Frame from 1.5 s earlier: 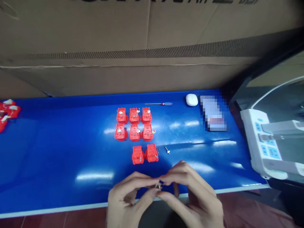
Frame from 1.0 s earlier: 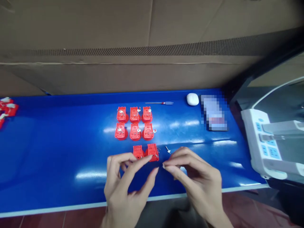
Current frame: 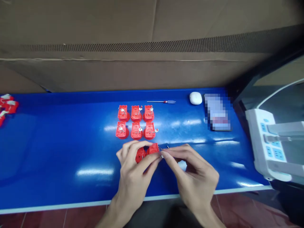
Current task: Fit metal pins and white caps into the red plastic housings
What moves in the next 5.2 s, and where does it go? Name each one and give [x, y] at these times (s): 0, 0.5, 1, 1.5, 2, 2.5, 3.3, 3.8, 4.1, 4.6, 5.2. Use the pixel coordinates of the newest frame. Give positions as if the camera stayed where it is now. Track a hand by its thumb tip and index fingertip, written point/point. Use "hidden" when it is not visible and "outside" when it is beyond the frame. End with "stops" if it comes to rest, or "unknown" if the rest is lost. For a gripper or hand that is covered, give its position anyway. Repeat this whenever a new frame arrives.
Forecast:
left hand: [156, 155]/[161, 156] [154, 156]/[160, 156] [155, 156]/[159, 157] [157, 159]/[159, 143] [157, 159]/[160, 147] [157, 160]/[160, 151] [155, 157]/[160, 159] [157, 159]/[162, 160] [157, 159]/[161, 161] stops
right hand: [166, 154]/[165, 156] [166, 163]/[161, 157] [163, 160]/[158, 156] [163, 161]/[160, 156] [164, 163]/[159, 159] [163, 162]/[157, 158] [162, 162]/[158, 157] [167, 159]/[165, 157] [163, 157]/[161, 158] [162, 161]/[160, 160] [163, 162]/[160, 158]

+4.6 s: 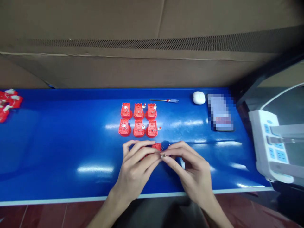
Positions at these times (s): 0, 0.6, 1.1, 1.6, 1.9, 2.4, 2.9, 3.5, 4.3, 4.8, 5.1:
metal pin with white cap: [171, 146] [171, 146] [171, 146] [174, 149] [176, 151] [180, 155] [173, 178] [158, 195] [148, 159] stops
left hand: [159, 156]/[163, 160] [158, 156]/[162, 159] [157, 156]/[162, 158] [147, 161]/[146, 145] [144, 160]/[143, 144] [142, 158]/[146, 151] [142, 157]/[148, 152] [159, 190]/[157, 197] [142, 156]/[149, 152] stops
right hand: [165, 158]/[163, 157] [165, 159]/[163, 156] [165, 161]/[162, 156] [174, 149]/[174, 145] [177, 149]/[175, 150] [180, 158]/[173, 153] [175, 175]/[175, 177] [160, 196]/[159, 196] [156, 159]/[149, 157] [155, 158]/[148, 155] [154, 159]/[148, 155]

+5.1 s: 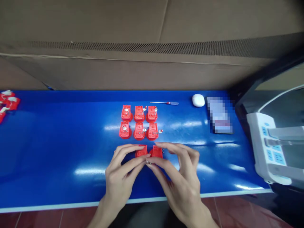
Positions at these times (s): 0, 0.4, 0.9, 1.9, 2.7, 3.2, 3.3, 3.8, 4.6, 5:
red plastic housing: [142, 152] [141, 153] [140, 155] hidden [137, 167] [132, 178] [134, 178] [139, 178] [138, 180] [139, 172]
metal pin with white cap: [149, 163] [151, 161] [152, 165] [151, 170] [150, 175] [166, 178] [168, 178] [175, 180] [156, 186] [154, 180]
left hand: [142, 160]/[149, 157] [143, 160]/[150, 158] [143, 163]/[151, 160] [144, 171]/[152, 169] [141, 173]/[147, 165] [149, 179]/[158, 178] [150, 180]/[160, 179] [155, 180]/[165, 179] [151, 187]/[144, 166] [147, 179]/[141, 163]
right hand: [156, 162]/[150, 159] [159, 163]/[153, 159] [161, 164]/[157, 162] [160, 174]/[155, 168] [159, 176]/[153, 172] [172, 178]/[168, 176] [173, 177]/[169, 177] [177, 176]/[175, 178] [162, 186]/[156, 184] [157, 188]/[152, 174]

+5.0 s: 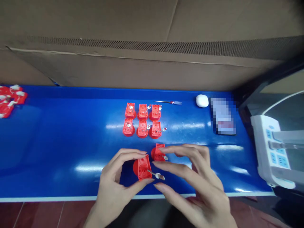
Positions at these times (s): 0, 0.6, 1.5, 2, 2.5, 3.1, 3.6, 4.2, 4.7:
red plastic housing: [143, 167] [144, 153] [148, 153] stops
metal pin with white cap: [158, 175] [149, 158] stops
tiny metal fastener: hidden hidden [167, 181] [168, 185] [166, 185] [171, 180] [164, 185] [161, 189] [162, 189]
left hand: [150, 175]/[145, 159] [149, 159]/[146, 144] [145, 182]/[146, 181] [153, 179]/[153, 180] [135, 164]/[135, 161] [135, 162]/[132, 155] [139, 161]/[140, 157] [143, 158]/[144, 149] [146, 162]/[149, 151]
right hand: [161, 183]/[156, 169] [169, 151]/[167, 149] [174, 187]/[174, 186] [168, 188]/[170, 191] [166, 187]/[172, 195] [171, 184]/[170, 183] [164, 187]/[164, 188] [160, 190]/[164, 194] [161, 191]/[163, 194]

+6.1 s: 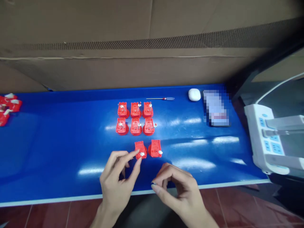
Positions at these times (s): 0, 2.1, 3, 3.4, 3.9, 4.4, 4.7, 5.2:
red plastic housing: [155, 149] [155, 148] [155, 148] [154, 148] [154, 148] [157, 150] [168, 144] [167, 119]
red plastic housing: [141, 150] [139, 150] [139, 150] [139, 150] [140, 152] [143, 153] [149, 153] [154, 149]
metal pin with white cap: [161, 153] [160, 153] [160, 151] [160, 151] [158, 151] [162, 152] [175, 148] [173, 119]
metal pin with white cap: [143, 154] [142, 154] [142, 154] [142, 154] [142, 156] [145, 157] [153, 158] [158, 153]
left hand: [135, 160]/[138, 153] [130, 162]/[131, 155] [128, 159]/[128, 150] [141, 161]/[132, 141] [143, 157]/[134, 143] [147, 159]/[137, 145] [151, 159]/[143, 145] [153, 156]/[147, 141]
right hand: [153, 186]/[156, 189] [166, 162]/[157, 155] unknown

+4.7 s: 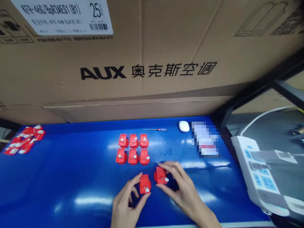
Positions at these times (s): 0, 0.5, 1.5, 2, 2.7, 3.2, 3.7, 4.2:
red plastic housing: [161, 175] [161, 151] [155, 141] stops
red plastic housing: [145, 184] [150, 179] [154, 174] [156, 169] [155, 156] stops
metal pin with white cap: [167, 180] [165, 152] [158, 140] stops
metal pin with white cap: [147, 190] [153, 184] [157, 178] [161, 172] [161, 156] stops
left hand: [146, 190]/[140, 175] [149, 187]/[144, 171] [152, 181]/[149, 168] [153, 176]/[149, 164] [139, 180]/[136, 184] [131, 180]/[126, 185] [99, 143]/[103, 143] [101, 130]/[121, 126]
right hand: [161, 182]/[158, 166] [159, 157]/[158, 146] [154, 146]/[154, 135] [166, 170]/[162, 157] [160, 163]/[156, 152] [159, 162]/[156, 151] [175, 158]/[169, 145] [167, 140]/[161, 128]

